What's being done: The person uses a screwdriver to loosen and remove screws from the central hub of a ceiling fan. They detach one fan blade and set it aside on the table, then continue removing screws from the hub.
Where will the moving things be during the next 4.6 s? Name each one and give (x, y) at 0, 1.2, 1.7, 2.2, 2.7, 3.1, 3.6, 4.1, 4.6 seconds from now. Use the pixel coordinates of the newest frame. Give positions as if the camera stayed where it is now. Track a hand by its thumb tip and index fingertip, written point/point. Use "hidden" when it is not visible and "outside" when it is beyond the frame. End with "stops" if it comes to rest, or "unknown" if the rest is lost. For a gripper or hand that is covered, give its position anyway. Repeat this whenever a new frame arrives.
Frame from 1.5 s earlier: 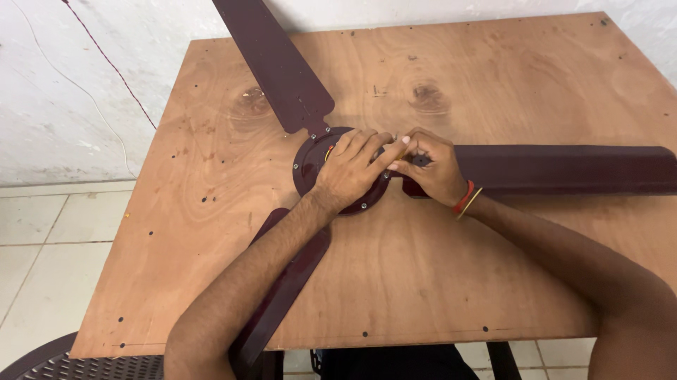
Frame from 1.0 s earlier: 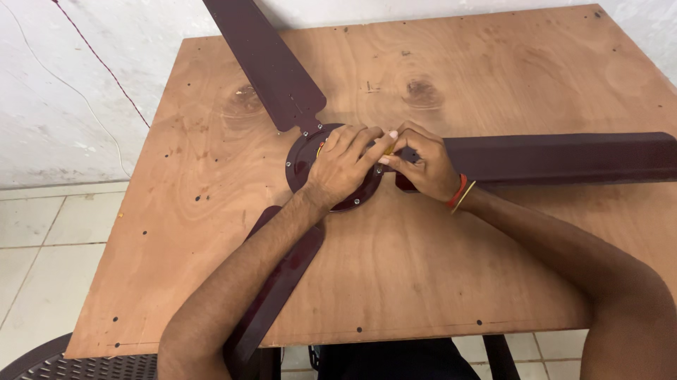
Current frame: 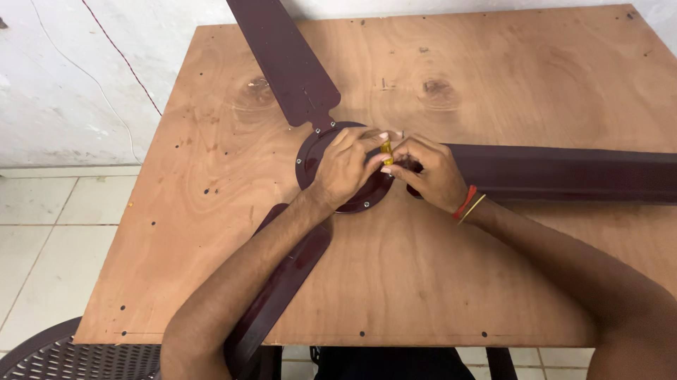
left hand: (389, 156)/(382, 134) (388, 150)/(391, 133) (393, 152)/(393, 132) (394, 155)/(401, 125) (398, 158)/(396, 137) (403, 162)/(391, 136) (404, 161)/(385, 142) (397, 155)/(393, 137) (401, 163)/(385, 149)
right hand: (386, 170)/(397, 159) (387, 164)/(385, 151) (387, 168)/(389, 151) (392, 163)/(394, 152) (390, 163)/(389, 153) (394, 160)/(385, 151) (390, 174)/(385, 152) (390, 163)/(389, 157) (391, 162)/(389, 159)

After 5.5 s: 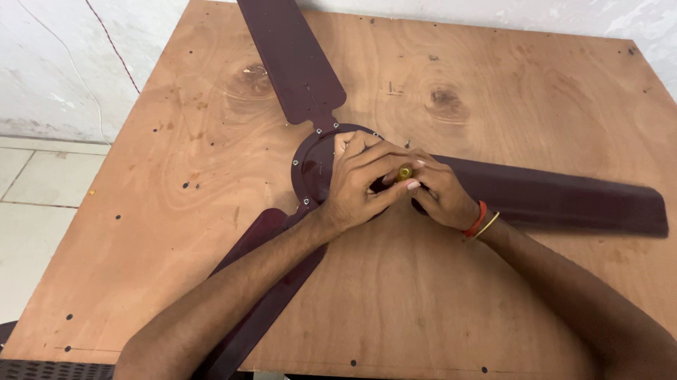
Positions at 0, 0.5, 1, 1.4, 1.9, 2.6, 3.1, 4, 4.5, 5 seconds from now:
yellow-handled screwdriver: (405, 173) (410, 167) (409, 170) (402, 167) (413, 160) (407, 163) (403, 164) (396, 175) (401, 172) (404, 168)
left hand: (416, 185)/(416, 162) (405, 174)/(407, 158) (417, 186)/(407, 163) (418, 182)/(397, 165) (409, 169)/(412, 145) (410, 174)/(407, 156) (413, 178)/(399, 154) (417, 192)/(391, 164) (418, 189)/(394, 169) (417, 181)/(394, 169)
right hand: (400, 184)/(393, 181) (397, 184)/(406, 169) (403, 184)/(397, 165) (399, 185)/(391, 171) (403, 178)/(395, 167) (400, 179)/(395, 168) (398, 186)/(391, 167) (401, 186)/(392, 172) (403, 180)/(394, 169) (402, 183)/(392, 162)

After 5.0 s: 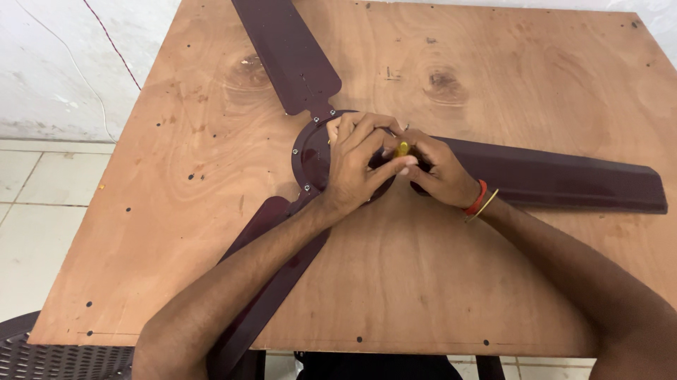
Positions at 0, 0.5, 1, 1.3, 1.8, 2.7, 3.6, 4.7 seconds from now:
yellow-handled screwdriver: (402, 150) (394, 140) (379, 133) stops
left hand: (415, 162)/(393, 151) (402, 149)/(395, 135) (390, 138)/(384, 128) stops

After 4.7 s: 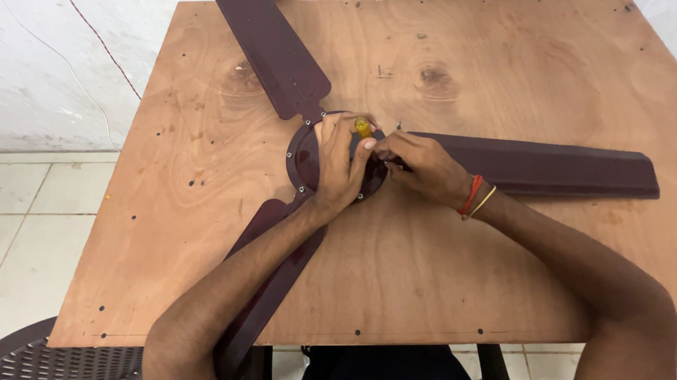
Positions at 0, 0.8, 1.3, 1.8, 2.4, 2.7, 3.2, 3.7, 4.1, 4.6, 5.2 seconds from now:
maroon fan blade: (527, 167) (527, 167) (527, 167) (527, 167) (527, 167) (529, 166) (539, 135) (601, 121) (599, 115) (599, 115) (593, 121)
small metal screw: hidden (403, 138) (431, 102) (423, 107) (415, 113) stops
right hand: (388, 168)/(376, 151) (401, 132)/(397, 118) (433, 93)/(421, 92) (421, 106)/(416, 102) (430, 132)/(422, 103) (487, 211)/(460, 135) (506, 167)/(498, 100) (537, 132)/(574, 69) (536, 133)/(576, 68) (544, 116)/(581, 68) (549, 103)/(583, 82)

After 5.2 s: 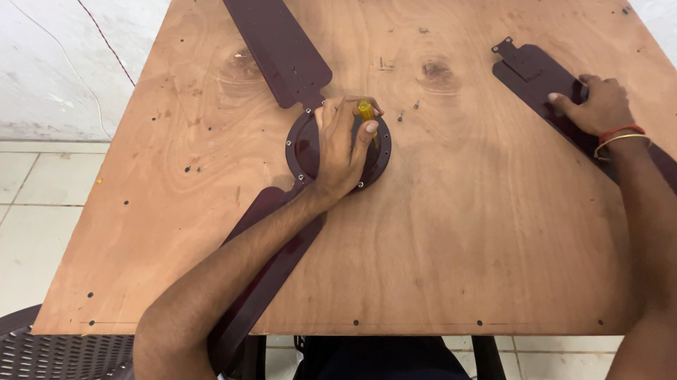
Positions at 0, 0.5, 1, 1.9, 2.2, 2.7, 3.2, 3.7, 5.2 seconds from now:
yellow-handled screwdriver: (367, 114) (365, 114) (366, 113) (366, 111) (369, 111) (367, 91) (366, 71) stops
left hand: (375, 119)/(374, 112) (374, 120)/(372, 113) (374, 116)/(373, 109) (373, 116)/(374, 109) (377, 115)/(375, 111) (380, 120)/(371, 101) (337, 103)/(337, 77) (338, 103)/(344, 84) (339, 104)/(353, 94)
right hand: (549, 100)/(583, 80) (538, 115)/(574, 85) (538, 109)/(572, 100) (538, 110)/(569, 100) (512, 84)/(523, 65) (352, 109)/(357, 96) (360, 45)/(371, 43) (351, 47)/(362, 39) (357, 55)/(352, 38)

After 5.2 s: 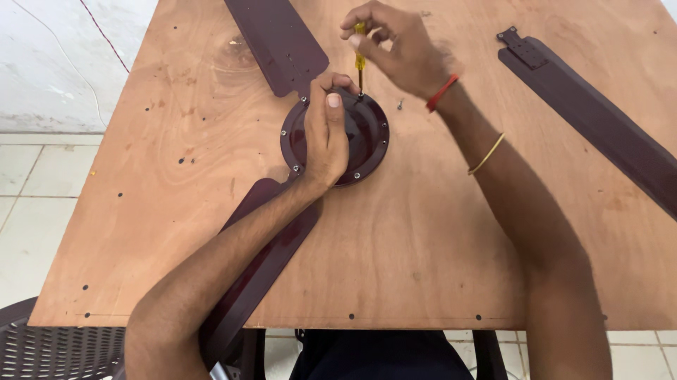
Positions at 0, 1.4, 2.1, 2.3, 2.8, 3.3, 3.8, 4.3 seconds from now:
yellow-handled screwdriver: (361, 58) (363, 53) (349, 52) (348, 51) (352, 48) stops
left hand: (331, 93)/(347, 82) (337, 92)/(354, 38) (340, 96)/(354, 52) stops
right hand: (352, 40)/(346, 23) (354, 67)/(355, 47) (349, 73)/(353, 54) (349, 72)/(352, 58) (356, 66)/(350, 49) stops

